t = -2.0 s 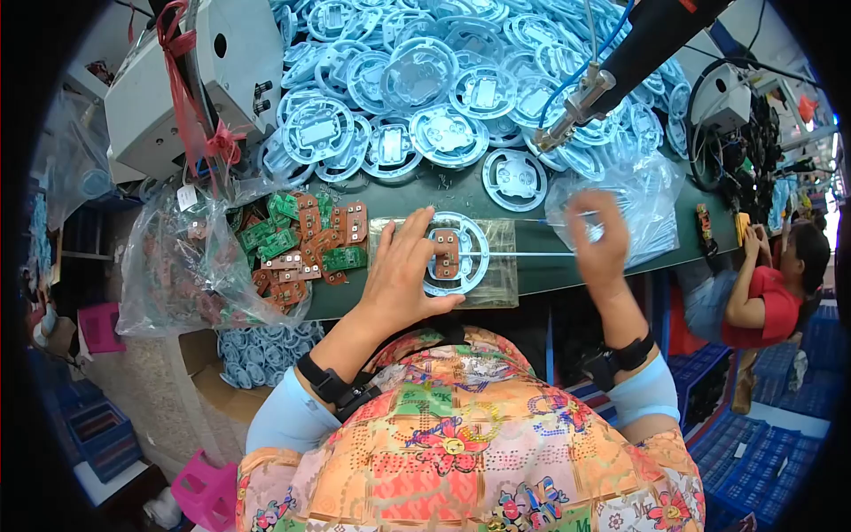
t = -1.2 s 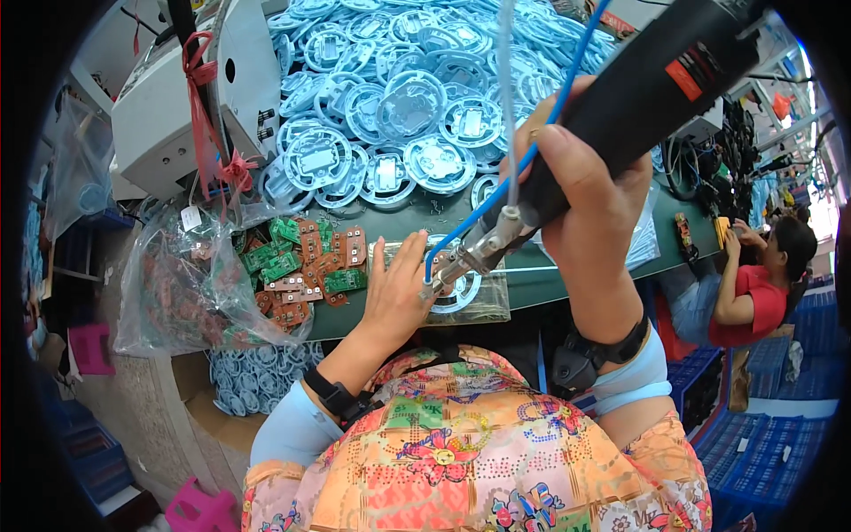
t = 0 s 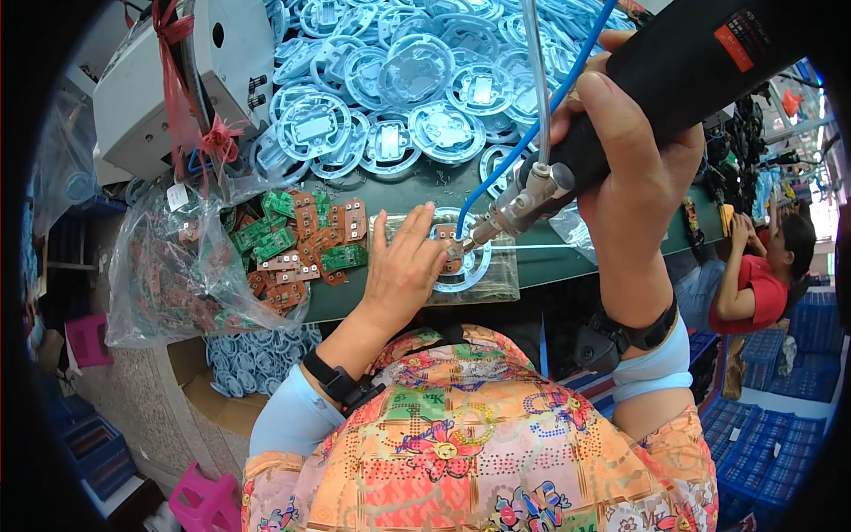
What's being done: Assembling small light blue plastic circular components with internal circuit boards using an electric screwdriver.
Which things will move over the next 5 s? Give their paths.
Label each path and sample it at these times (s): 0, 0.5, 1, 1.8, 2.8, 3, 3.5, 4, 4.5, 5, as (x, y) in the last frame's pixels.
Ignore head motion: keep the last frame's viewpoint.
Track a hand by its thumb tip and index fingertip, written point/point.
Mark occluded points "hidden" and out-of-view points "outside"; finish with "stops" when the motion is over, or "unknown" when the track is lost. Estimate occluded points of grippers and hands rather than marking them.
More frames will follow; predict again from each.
black electric screwdriver: (658, 93) (643, 108) (623, 55) (616, 56) (651, 131) (658, 146) (673, 138) (664, 127) (682, 42) (761, 91)
left hand: (442, 254)/(440, 246) (441, 255)/(438, 248) (445, 255)/(442, 248) (445, 251)/(444, 243) (440, 291)/(445, 251) (444, 290)/(448, 250) (446, 292)/(445, 247) (443, 291)/(446, 249) (431, 260)/(427, 220) (372, 181)/(365, 124)
right hand: (597, 82)/(598, 34) (554, 110)/(576, 52) (567, 38)/outside (552, 42)/(559, 7) (569, 128)/(579, 60) (555, 147)/(569, 82) (591, 136)/(598, 67) (542, 123)/(559, 72) (586, 65)/(611, 44) (506, 224)/(518, 205)

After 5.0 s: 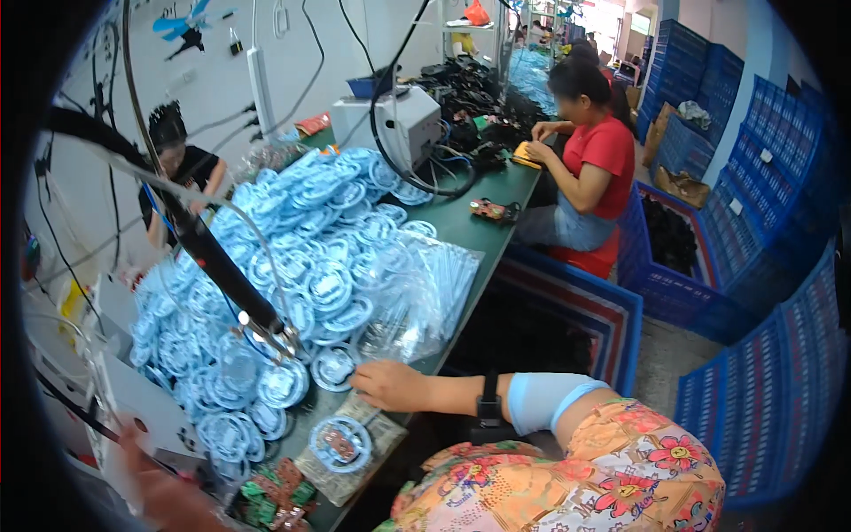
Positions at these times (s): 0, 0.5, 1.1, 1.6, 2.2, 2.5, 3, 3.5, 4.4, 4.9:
blue wheel cover: (335, 367) (335, 367) (335, 367) (335, 367) (326, 368) (323, 372) (327, 358) (345, 411) (472, 214) (355, 432)
left hand: (257, 457)/(231, 433) (297, 496)/(274, 468) outside/(245, 499) (314, 485)/(312, 470) (312, 455)/(310, 455) (322, 460)/(303, 450) (330, 461)/(307, 447) (326, 469)/(304, 455) stops
right hand: (362, 398)/(353, 382) (372, 395)/(356, 380) (372, 387)/(364, 380) (370, 389)/(359, 379) (338, 384)/(341, 370) (340, 394)/(339, 369) (352, 374)/(351, 366) (361, 401)/(362, 394) (508, 262)/(506, 252) (369, 414)/(372, 423)

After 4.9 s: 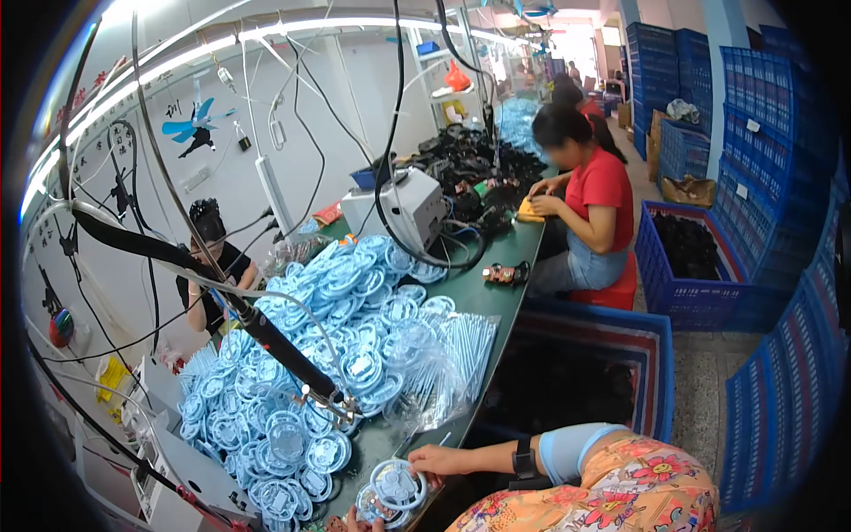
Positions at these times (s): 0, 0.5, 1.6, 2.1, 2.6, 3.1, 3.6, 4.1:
blue wheel cover: (398, 483) (402, 480) (382, 468) (380, 491) (377, 492) (367, 488) (370, 487) (380, 499)
left hand: (375, 523)/(355, 512) (378, 517)/(358, 505) (369, 512)/(354, 502) (392, 509)/(375, 498) (380, 512)/(370, 508) (360, 514)/(359, 512) (376, 502)/(378, 496) (380, 510)/(380, 501)
right hand: (411, 468)/(414, 476) (410, 464)/(418, 473) (405, 452)/(393, 442) (405, 469)/(393, 461) (407, 474)/(404, 465) (386, 479)/(380, 470) (403, 502)/(354, 463) (424, 507)/(362, 483)

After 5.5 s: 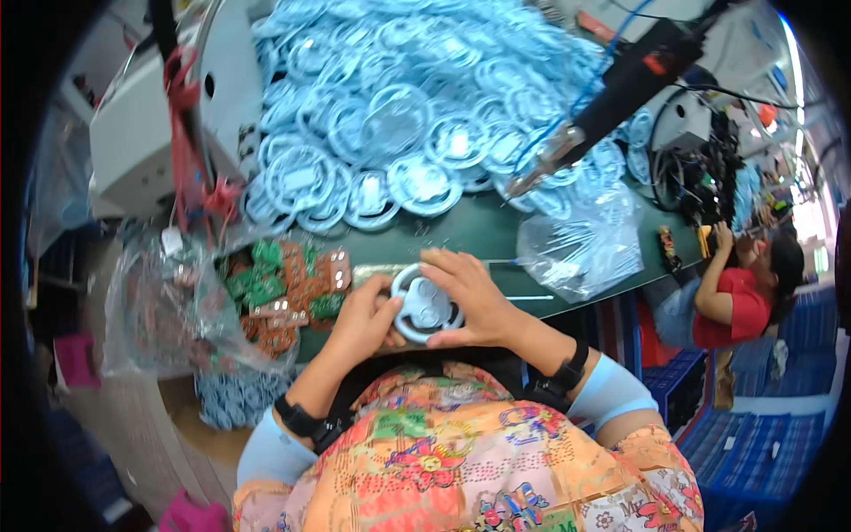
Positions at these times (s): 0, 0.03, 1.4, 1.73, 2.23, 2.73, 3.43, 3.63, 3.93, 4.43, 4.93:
black electric screwdriver: (625, 90) (625, 90) (593, 124) (591, 133) (521, 110) (602, 104) (520, 169) (518, 148) (655, 162) (600, 174) (628, 203)
left hand: (403, 301)/(402, 290) (401, 303)/(400, 292) (406, 328)/(388, 274) (407, 327)/(387, 272) (407, 319)/(383, 268) (411, 324)/(383, 275) (418, 331)/(389, 270) (416, 327)/(392, 270) (432, 336)/(424, 272) (436, 338)/(442, 263) (425, 333)/(413, 265)
right hand: (439, 328)/(436, 268) (445, 317)/(447, 265) (537, 116)/(542, 67) (506, 137)/(522, 94) (457, 129)/(473, 85) (505, 110)/(543, 56) (417, 187)/(434, 118) (421, 185)/(439, 111) (604, 146)/(626, 93) (536, 167)/(555, 129) (563, 203)/(587, 150)

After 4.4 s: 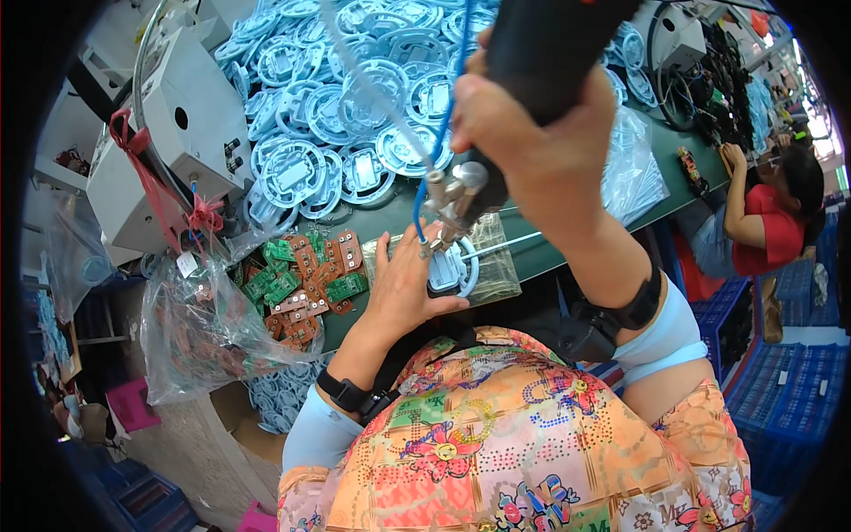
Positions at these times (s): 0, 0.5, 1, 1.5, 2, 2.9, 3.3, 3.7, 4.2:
black electric screwdriver: (539, 73) (578, 104) (539, 122) (394, 252) (356, 228) (523, 134) (605, 71) (594, 74) (586, 33)
blue wheel housing with circuit board and rod: (449, 267) (436, 263) (437, 264) (425, 256) (429, 260) (427, 266) stops
blue wheel cover: (449, 266) (436, 261) (436, 261) (425, 253) (429, 257) (426, 263) stops
left hand: (456, 300)/(442, 223) (445, 298)/(412, 231) (445, 295)/(413, 229) (449, 305)/(426, 247) (450, 295)/(419, 237) (440, 298)/(412, 241) (458, 286)/(463, 255) (460, 290)/(466, 260) (430, 286)/(415, 233)
right hand: (459, 86)/(473, 45) (481, 106)/(498, 46) (453, 135)/(462, 67) (418, 190)/(425, 87) (424, 180)/(416, 93) (461, 137)/(458, 54) (532, 78)/(538, 27) (515, 110)/(524, 62) (532, 35)/(557, 17)

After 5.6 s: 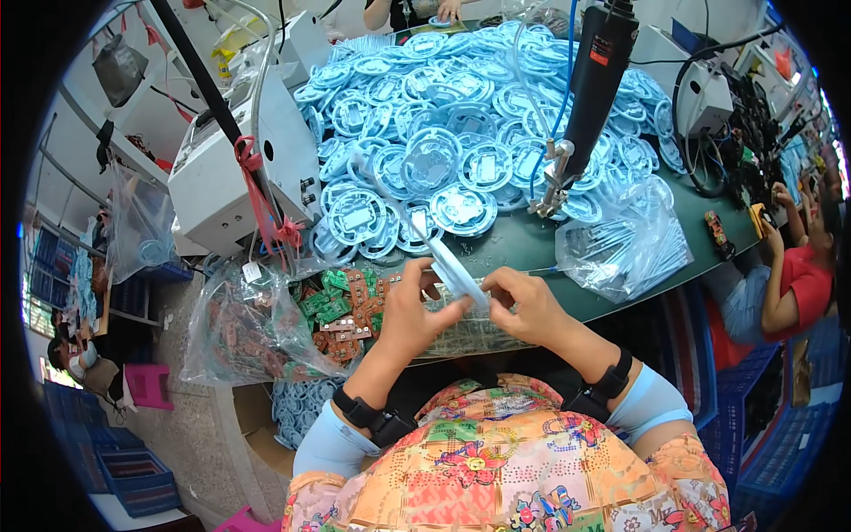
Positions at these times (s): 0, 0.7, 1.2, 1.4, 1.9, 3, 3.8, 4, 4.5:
blue wheel housing with circuit board and rod: (457, 277) (461, 262) (463, 271) (415, 335) hidden hidden hidden hidden hidden
blue wheel cover: (453, 277) (457, 262) (458, 272) (411, 335) hidden hidden hidden hidden hidden
empty blue wheel housing: (463, 209) (463, 209) (463, 209) (463, 209) (461, 208) (472, 287) (479, 294) (484, 299) (500, 294)
small brown circuit board: hidden hidden hidden hidden hidden (394, 296) (438, 323) stops
left hand: (461, 300)/(435, 263) (440, 248)/(458, 288) (460, 285)/(453, 283) (413, 359)/(398, 315) (347, 367)/(342, 359) (396, 300)/(397, 281) (425, 319)/(426, 306) (430, 325)/(431, 310) (441, 330)/(439, 317)
right hand: (487, 305)/(488, 289) (467, 309)/(495, 297) (466, 305)/(493, 295) (466, 320)/(481, 299) (439, 234)/(435, 228) (496, 313)/(489, 298) (515, 315)/(502, 301) (518, 321)/(505, 307) (503, 340)/(494, 313)

